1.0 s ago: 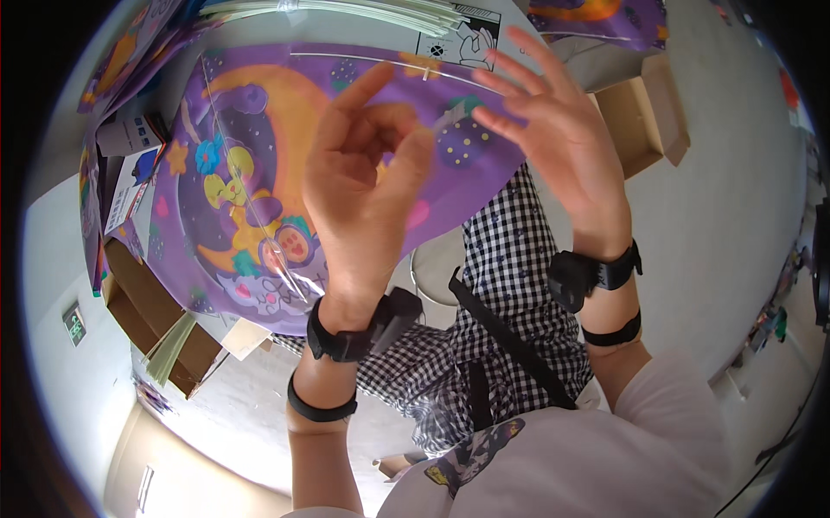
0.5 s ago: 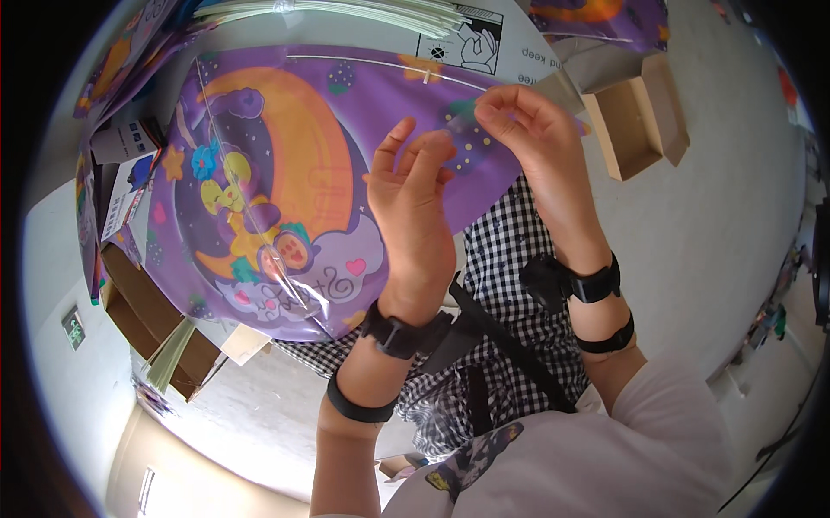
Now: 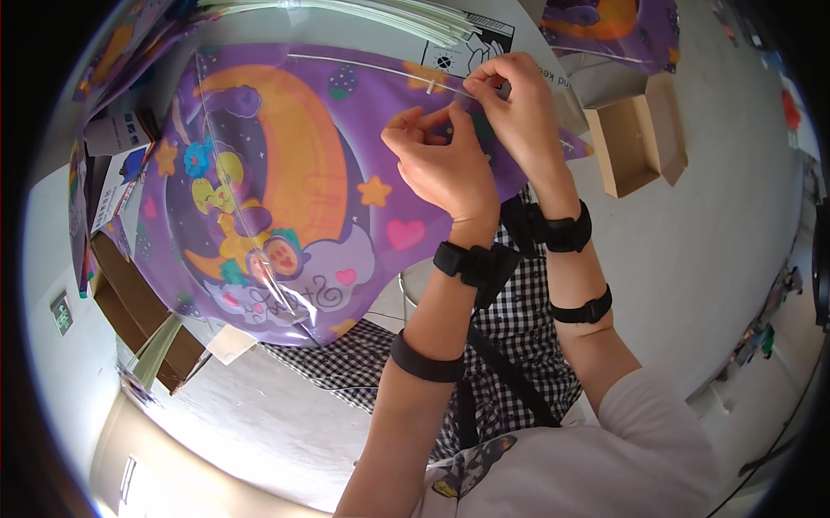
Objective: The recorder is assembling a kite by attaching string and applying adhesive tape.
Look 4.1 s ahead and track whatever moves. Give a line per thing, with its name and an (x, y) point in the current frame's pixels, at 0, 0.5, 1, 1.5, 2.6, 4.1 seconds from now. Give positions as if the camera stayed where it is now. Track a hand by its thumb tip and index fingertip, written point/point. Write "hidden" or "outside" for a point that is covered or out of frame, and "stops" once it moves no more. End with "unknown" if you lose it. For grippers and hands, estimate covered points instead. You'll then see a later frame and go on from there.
piece of clear adhesive tape: hidden hidden hidden hidden outside (386, 114)
left hand: (457, 104)/(419, 112) (456, 107)/(421, 111) (452, 113)/(417, 113) (408, 155)/(403, 110) (459, 196)/(467, 159) (379, 130)/(364, 112)
right hand: (466, 83)/(477, 79) (463, 84)/(476, 82) (468, 78)/(490, 67) (457, 100)/(482, 70) outside (411, 109)/(398, 95)

